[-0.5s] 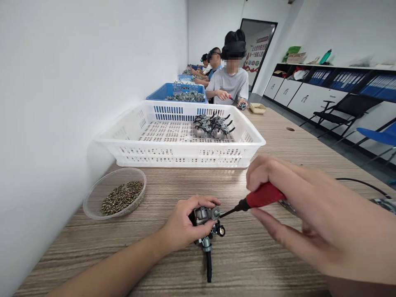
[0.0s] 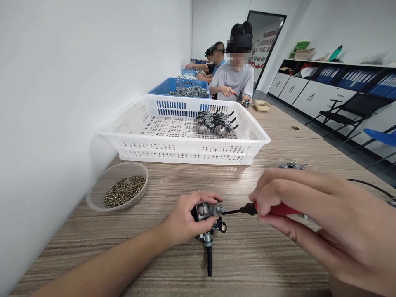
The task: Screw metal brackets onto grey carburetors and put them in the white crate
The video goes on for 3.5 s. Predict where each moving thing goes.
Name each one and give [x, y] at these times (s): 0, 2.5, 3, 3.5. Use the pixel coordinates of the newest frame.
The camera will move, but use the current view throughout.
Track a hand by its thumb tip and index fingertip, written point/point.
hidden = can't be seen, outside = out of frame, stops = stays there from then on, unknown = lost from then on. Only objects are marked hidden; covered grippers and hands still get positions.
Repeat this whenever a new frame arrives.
red-handled screwdriver: [261, 209] [262, 192] stops
left hand: [215, 219]/[216, 206] [213, 219]/[218, 202] [215, 258]/[220, 206] [207, 230]/[222, 211]
right hand: [263, 207]/[260, 214] [252, 198]/[260, 186] [255, 197]/[254, 187] [262, 196]/[263, 187]

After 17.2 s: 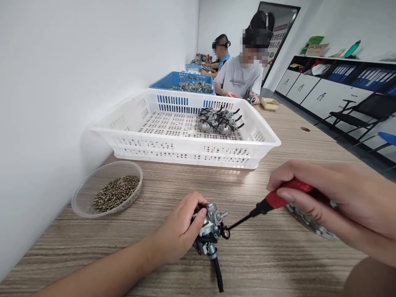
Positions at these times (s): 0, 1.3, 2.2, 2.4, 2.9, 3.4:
red-handled screwdriver: [277, 199] [256, 199] [256, 192] [257, 192] [271, 213] [271, 210]
left hand: [204, 209]/[208, 210] [204, 208]/[207, 209] [203, 208]/[208, 210] [203, 208]/[208, 210] [207, 220]/[213, 217] [207, 217]/[213, 215]
right hand: [278, 195]/[270, 197] [253, 201]/[247, 200] [255, 195]/[250, 195] [255, 195]/[249, 198] [273, 212]/[268, 216] [276, 209]/[276, 216]

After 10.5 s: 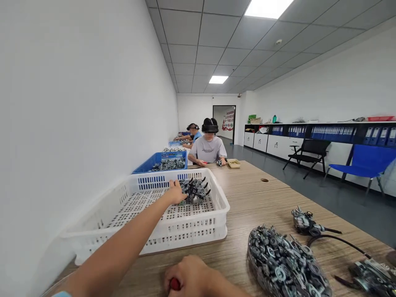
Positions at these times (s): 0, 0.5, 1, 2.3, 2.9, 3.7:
red-handled screwdriver: [174, 285] [175, 282] [176, 279] outside outside outside
grey carburetor with black hose: [187, 191] [185, 192] [190, 194] outside outside outside
left hand: [185, 194]/[182, 187] [183, 199]/[182, 193] [187, 199]/[186, 193] outside/[148, 282] outside/[150, 282] [151, 288]/[153, 292]

